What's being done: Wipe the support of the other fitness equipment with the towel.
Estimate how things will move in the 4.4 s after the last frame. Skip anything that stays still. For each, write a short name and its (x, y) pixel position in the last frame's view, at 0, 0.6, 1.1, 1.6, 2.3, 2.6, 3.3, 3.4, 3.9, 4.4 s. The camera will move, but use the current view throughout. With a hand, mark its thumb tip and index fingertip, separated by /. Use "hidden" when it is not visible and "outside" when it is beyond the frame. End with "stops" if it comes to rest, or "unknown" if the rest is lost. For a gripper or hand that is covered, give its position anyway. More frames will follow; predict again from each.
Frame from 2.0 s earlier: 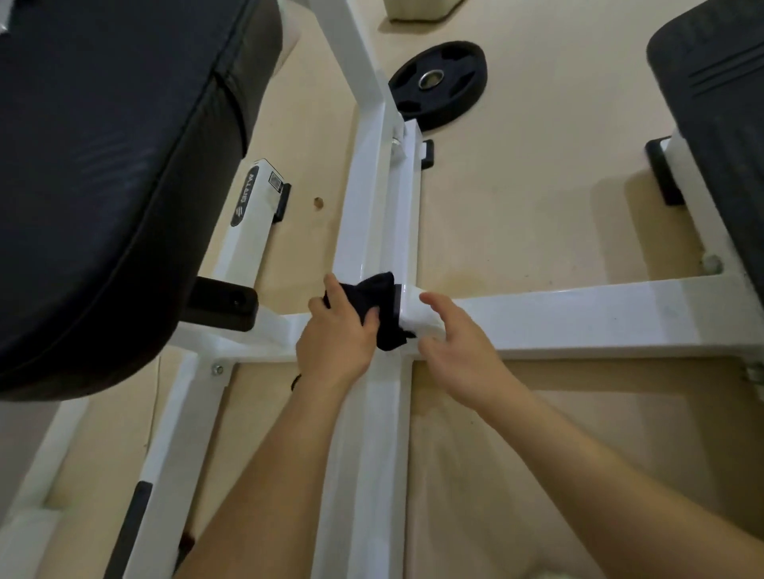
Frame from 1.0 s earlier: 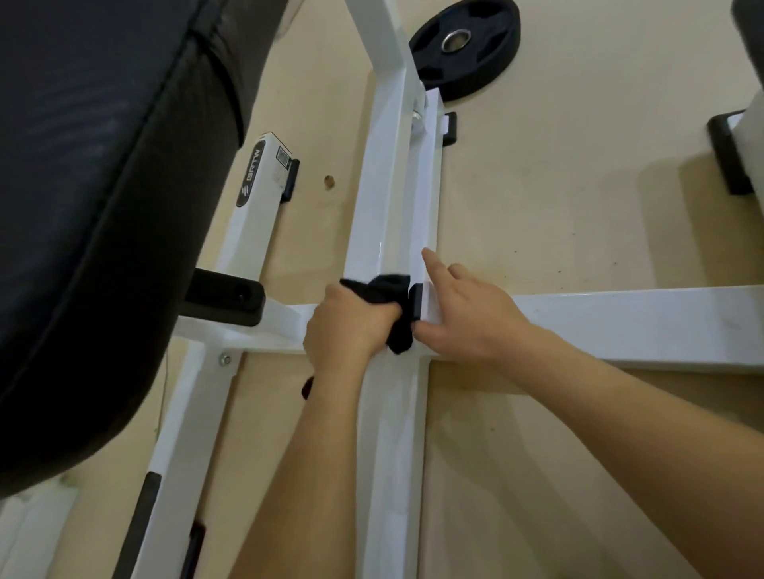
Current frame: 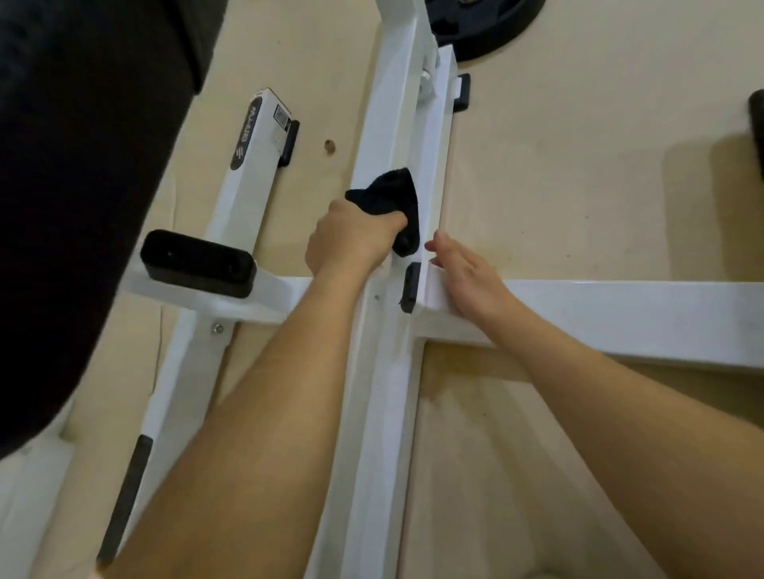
black towel: (389, 201) (341, 441) (383, 261) (404, 202) (503, 283) (633, 290) (602, 204) (616, 196) (604, 374) outside
left hand: (401, 216)/(367, 214) (353, 445)/(306, 440) (393, 266)/(343, 257) (428, 217)/(426, 221) (589, 316)/(551, 277) (628, 310)/(641, 267) (526, 149)/(544, 149) (530, 121)/(552, 133) (541, 331)/(547, 288) (706, 354)/outside
right hand: (438, 228)/(422, 242) (370, 466)/(339, 424) (429, 355)/(406, 315) (491, 327)/(478, 282) (624, 331)/(623, 288) (644, 257)/(640, 234) (695, 122)/(671, 146) (706, 95)/(675, 137) (540, 349)/(551, 278) (705, 353)/outside

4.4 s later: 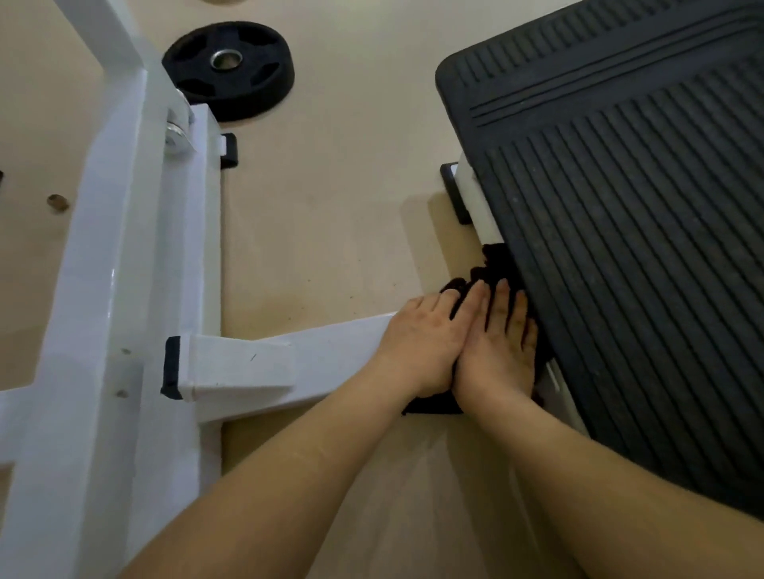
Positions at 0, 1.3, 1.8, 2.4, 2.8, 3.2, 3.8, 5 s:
black towel: (475, 286) (373, 344) (299, 359) (249, 364) (216, 356) (373, 361) (253, 459) (374, 319)
left hand: (459, 358)/(479, 277) (328, 359)/(320, 312) (263, 387)/(275, 323) (210, 364)/(208, 352) (115, 384)/(151, 345) (322, 379)/(317, 308) (211, 464)/(211, 459) (385, 394)/(360, 337)
right hand: (459, 357)/(495, 281) (387, 337)/(421, 285) (319, 372)/(314, 310) (240, 413)/(269, 329) (275, 398)/(261, 329) (426, 360)/(426, 305) (281, 447)/(268, 433) (392, 368)/(385, 315)

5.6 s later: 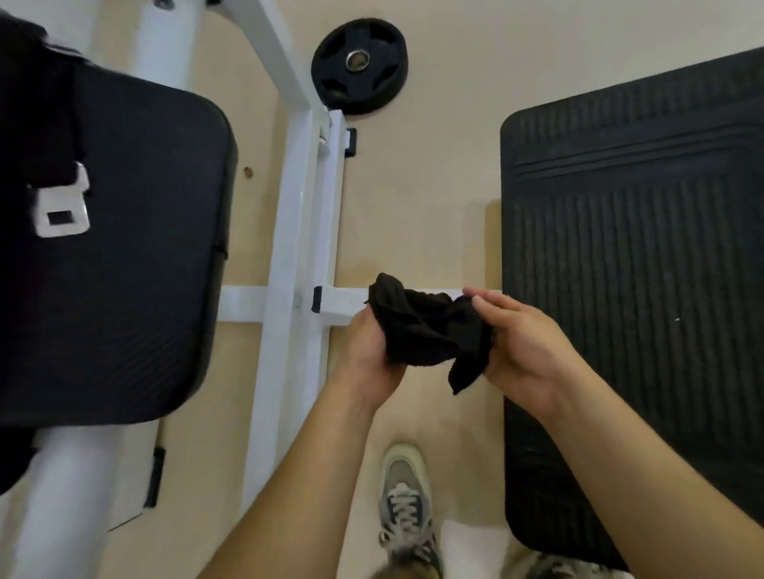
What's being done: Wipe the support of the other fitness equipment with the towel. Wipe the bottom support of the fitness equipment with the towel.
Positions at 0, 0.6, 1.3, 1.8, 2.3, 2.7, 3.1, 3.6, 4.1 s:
black towel: (427, 328) hidden outside outside outside outside (338, 74) (408, 168) (408, 303)

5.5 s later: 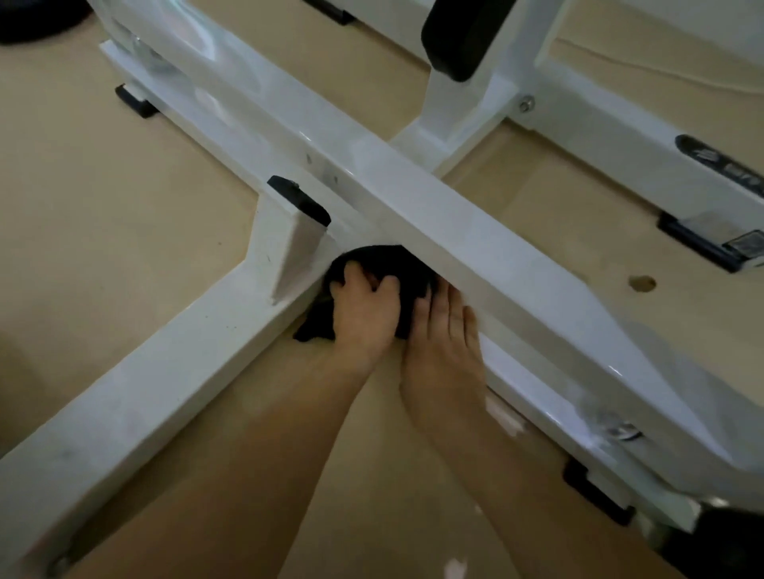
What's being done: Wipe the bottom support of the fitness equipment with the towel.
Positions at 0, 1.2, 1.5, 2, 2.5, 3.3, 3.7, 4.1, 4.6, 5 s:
black towel: (384, 272) (458, 342) (588, 441) (581, 439) (567, 452) (502, 400) (700, 367) (528, 283) (515, 276) (420, 217)
left hand: (390, 282)/(375, 277) (434, 351)/(428, 335) (582, 467)/(578, 436) (565, 457)/(566, 429) (539, 442)/(543, 436) (458, 389)/(475, 374) (685, 466)/(706, 392) (498, 328)/(494, 257) (504, 280)/(499, 248) (412, 247)/(418, 183)
right hand: (416, 342)/(428, 292) (460, 391)/(463, 334) (579, 502)/(577, 441) (563, 495)/(579, 447) (552, 469)/(553, 474) (560, 417)/(528, 422) (699, 489)/(672, 447) (546, 330)/(582, 242) (495, 288)/(538, 203) (428, 235)/(465, 167)

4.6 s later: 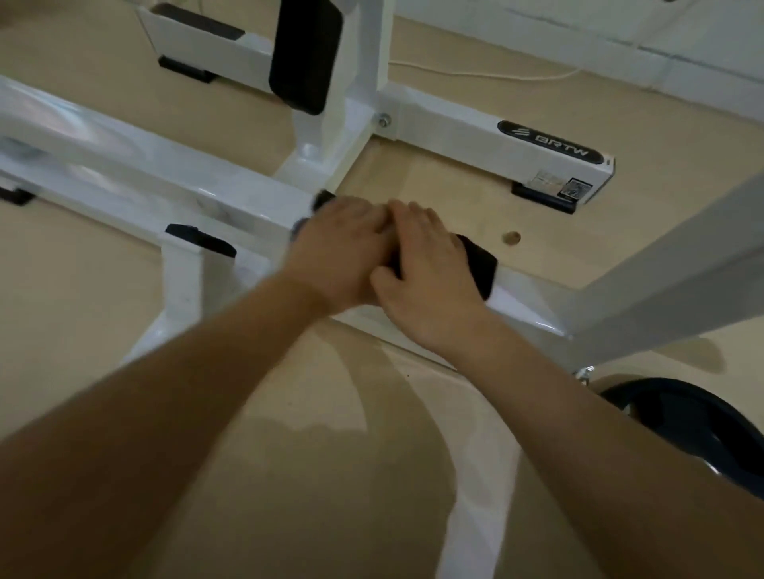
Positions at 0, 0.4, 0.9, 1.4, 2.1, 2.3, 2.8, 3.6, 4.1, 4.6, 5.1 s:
black towel: (396, 253) (315, 229) (396, 261) (376, 316) (367, 339) (316, 306) (317, 317) (567, 473) (558, 394) (573, 410) (575, 407)
left hand: (390, 259)/(382, 236) (316, 255)/(306, 202) (397, 287)/(405, 225) (353, 346)/(371, 294) (324, 325)/(309, 305) (289, 305)/(290, 294) (306, 323)/(294, 303) (582, 406)/(566, 415) (513, 379)/(495, 378) (562, 430)/(561, 413) (566, 403)/(547, 399)
right hand: (381, 265)/(394, 195) (324, 241)/(337, 181) (389, 291)/(424, 230) (417, 346)/(387, 319) (407, 338)/(407, 346) (343, 337)/(333, 328) (353, 326)/(341, 330) (603, 494)/(565, 471) (625, 342)/(611, 339) (577, 395)/(589, 337) (583, 386)/(582, 339)

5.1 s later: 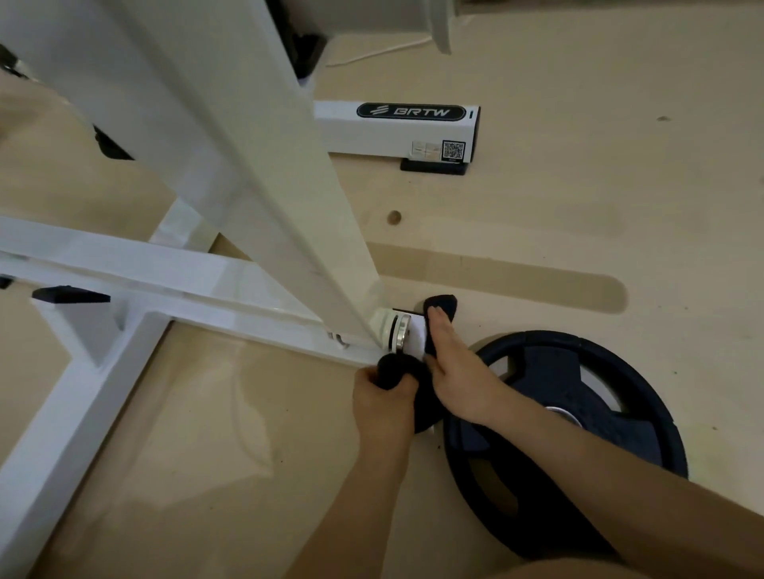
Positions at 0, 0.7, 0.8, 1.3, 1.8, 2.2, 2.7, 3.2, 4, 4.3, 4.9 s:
black towel: (420, 376) (436, 362) (439, 352) (407, 369) (425, 366) (417, 383) (369, 360) (306, 309) (306, 265) (307, 310) (245, 220)
left hand: (409, 373)/(394, 372) (455, 400)/(440, 406) (449, 386)/(436, 399) (388, 378)/(386, 387) (413, 372)/(412, 358) (386, 365)/(391, 362) (331, 360)/(329, 355) (282, 318)/(244, 280) (297, 291)/(306, 225) (298, 290)/(290, 259) (226, 201)/(203, 159)
right hand: (426, 354)/(431, 308) (425, 326)/(423, 282) (421, 306)/(422, 289) (395, 364)/(415, 303) (431, 356)/(425, 297) (440, 366)/(431, 320) (382, 374)/(386, 289) (292, 308)/(348, 228) (264, 283)/(297, 174) (263, 294)/(325, 241) (190, 211)/(276, 241)

